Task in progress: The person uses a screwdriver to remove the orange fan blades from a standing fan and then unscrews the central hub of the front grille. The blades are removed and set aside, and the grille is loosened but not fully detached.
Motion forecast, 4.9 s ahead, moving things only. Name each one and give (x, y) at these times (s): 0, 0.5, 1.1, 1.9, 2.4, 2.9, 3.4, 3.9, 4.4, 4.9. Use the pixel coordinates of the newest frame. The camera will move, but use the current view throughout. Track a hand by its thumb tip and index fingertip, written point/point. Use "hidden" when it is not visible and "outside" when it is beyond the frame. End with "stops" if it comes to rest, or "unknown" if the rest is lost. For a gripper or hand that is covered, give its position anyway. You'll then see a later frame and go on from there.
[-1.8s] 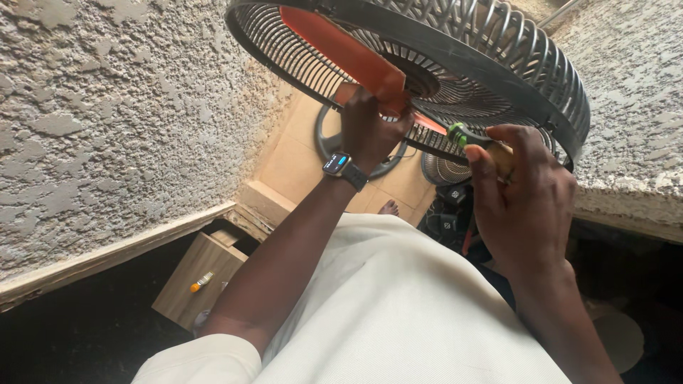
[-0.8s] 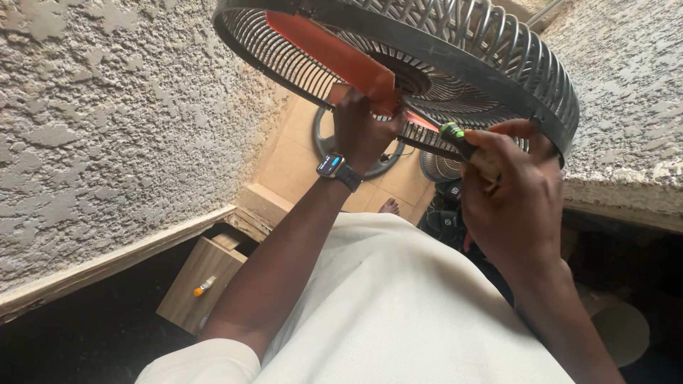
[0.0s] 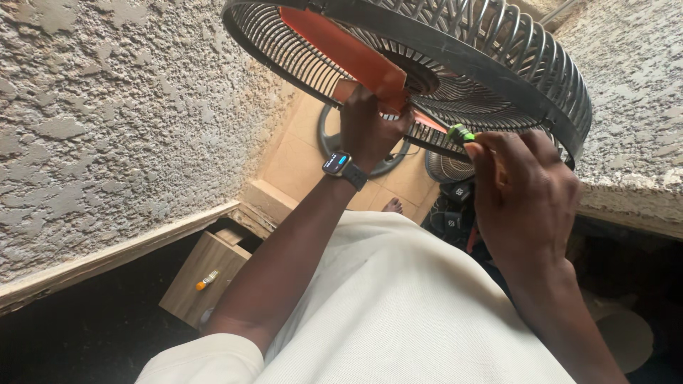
right hand: (471, 150)/(477, 143) (473, 159)/(477, 141) (461, 162)/(468, 134) (467, 149)/(465, 132) (475, 162)/(463, 134) (474, 159)/(464, 136) (474, 153)/(464, 132) (473, 157)/(463, 133) (469, 142)/(475, 117) (458, 142)/(482, 116)

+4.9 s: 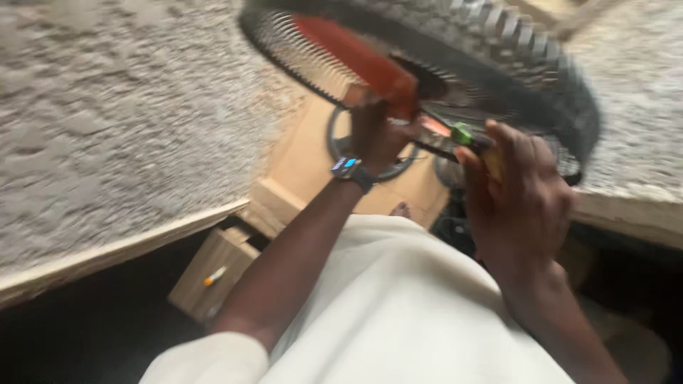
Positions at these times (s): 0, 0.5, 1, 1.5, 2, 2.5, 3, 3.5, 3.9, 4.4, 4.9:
green and yellow screwdriver: (467, 139) (468, 146) (474, 139) (463, 134) (457, 140) (456, 141) (454, 135) (461, 141) (447, 141) (466, 137) (458, 143)
right hand: (462, 149)/(487, 125) (454, 160)/(482, 138) (476, 162)/(484, 129) (483, 173)/(465, 149) (465, 176)/(448, 158) (465, 173)/(467, 145) (468, 166)/(460, 140) (465, 162)/(482, 128) (447, 167)/(448, 146) (478, 168)/(455, 145) (457, 162)/(472, 144)

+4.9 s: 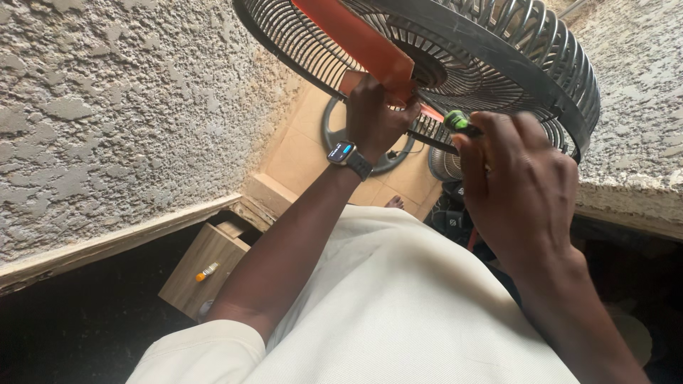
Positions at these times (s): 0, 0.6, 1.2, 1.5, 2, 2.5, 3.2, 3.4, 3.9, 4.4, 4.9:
green and yellow screwdriver: (461, 124) (463, 120) (454, 119) (457, 118) (470, 127) (488, 133) (486, 140) (488, 151) (484, 168) (485, 200) (502, 221)
orange fan blades: (398, 81) (398, 81) (397, 81) (397, 82) (394, 80) (399, 86) (395, 99) (392, 109) (377, 123) (361, 140) (379, 156)
left hand: (416, 99)/(409, 84) (418, 98)/(410, 83) (416, 99)/(405, 85) (417, 100)/(409, 87) (418, 96)/(407, 82) (423, 99)/(410, 87) (414, 109)/(405, 104) (411, 117)/(399, 105) (395, 136)/(378, 101) (379, 155)/(362, 121) (399, 168)/(382, 130)
right hand: (460, 143)/(475, 125) (466, 144)/(499, 103) (486, 159)/(462, 121) (488, 159)/(465, 127) (479, 161)/(508, 128) (486, 156)/(520, 131) (486, 164)/(515, 138) (488, 178)/(515, 150) (494, 202)/(508, 154) (501, 236)/(514, 189) (514, 255)/(526, 208)

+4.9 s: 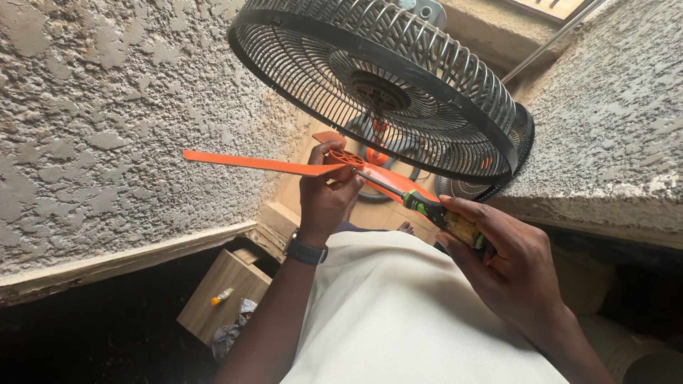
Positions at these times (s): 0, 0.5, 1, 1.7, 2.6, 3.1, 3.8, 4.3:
green and yellow screwdriver: (429, 209) (426, 205) (423, 199) (421, 196) (414, 192) (415, 191) (408, 177) (409, 180)
orange fan blades: (343, 165) (343, 161) (340, 157) (342, 154) (336, 153) (333, 152) stops
left hand: (361, 176)/(343, 143) (356, 172)/(341, 141) (359, 165)/(339, 137) (359, 162)/(339, 134) (353, 162)/(333, 132) (350, 159)/(328, 130) (346, 156)/(323, 127) (343, 155)/(323, 130)
right hand: (442, 239)/(447, 197) (438, 235)/(444, 194) (433, 227)/(443, 188) (429, 226)/(440, 187) (425, 220)/(435, 183) (432, 215)/(448, 167) (431, 203)/(429, 169) (434, 202)/(434, 164)

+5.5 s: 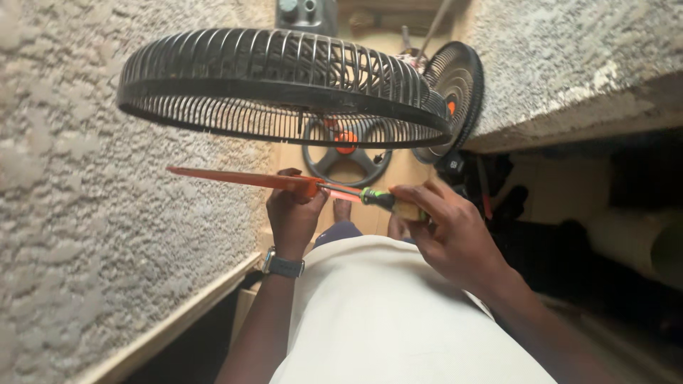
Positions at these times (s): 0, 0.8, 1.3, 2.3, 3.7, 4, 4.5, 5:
green and yellow screwdriver: (379, 198) (435, 232) (472, 215) (481, 230) hidden hidden hidden hidden
orange fan blades: (305, 187) (369, 202) (393, 215) (406, 206) (429, 189) (425, 195) (432, 181) (438, 171)
left hand: (326, 190)/(304, 174) (386, 207)/(383, 195) (421, 213)/(419, 203) (439, 193)/(439, 185) (401, 194)/(398, 195) (404, 199)/(401, 200) (407, 199)/(404, 200) (416, 199)/(413, 200)
right hand: (409, 224)/(394, 189) (442, 243)/(454, 237) (482, 210)/(478, 217) (499, 223)/(487, 225) (438, 191)/(442, 190) (431, 191)/(439, 195) (439, 180)/(445, 180) (459, 179)/(459, 175)

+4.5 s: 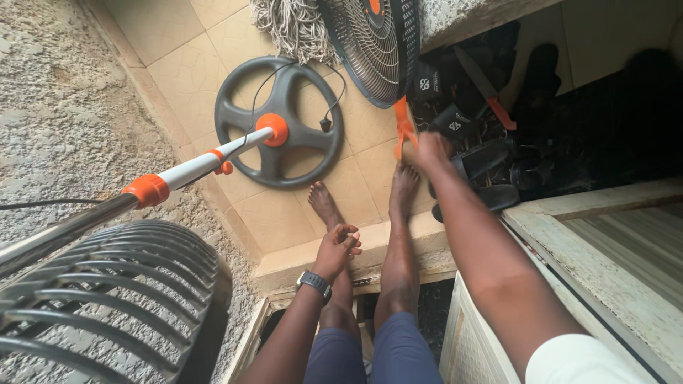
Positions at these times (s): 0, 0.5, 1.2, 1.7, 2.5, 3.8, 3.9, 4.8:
green and yellow screwdriver: hidden hidden hidden (438, 283) outside hidden hidden hidden
orange fan blades: (404, 127) (405, 112) (405, 112) (403, 127) stops
standing fan with black rear grille: (112, 301) (112, 301) (112, 301) (112, 301) (112, 301) (54, 160) (75, 158) (88, 134)
left hand: (363, 227)/(362, 223) (376, 224)/(374, 221) (375, 229)/(374, 227) (379, 381)/(349, 309) unknown
right hand: (405, 147)/(415, 139) (434, 136)/(431, 127) (450, 138)/(463, 138) (394, 277)/(387, 257) unknown

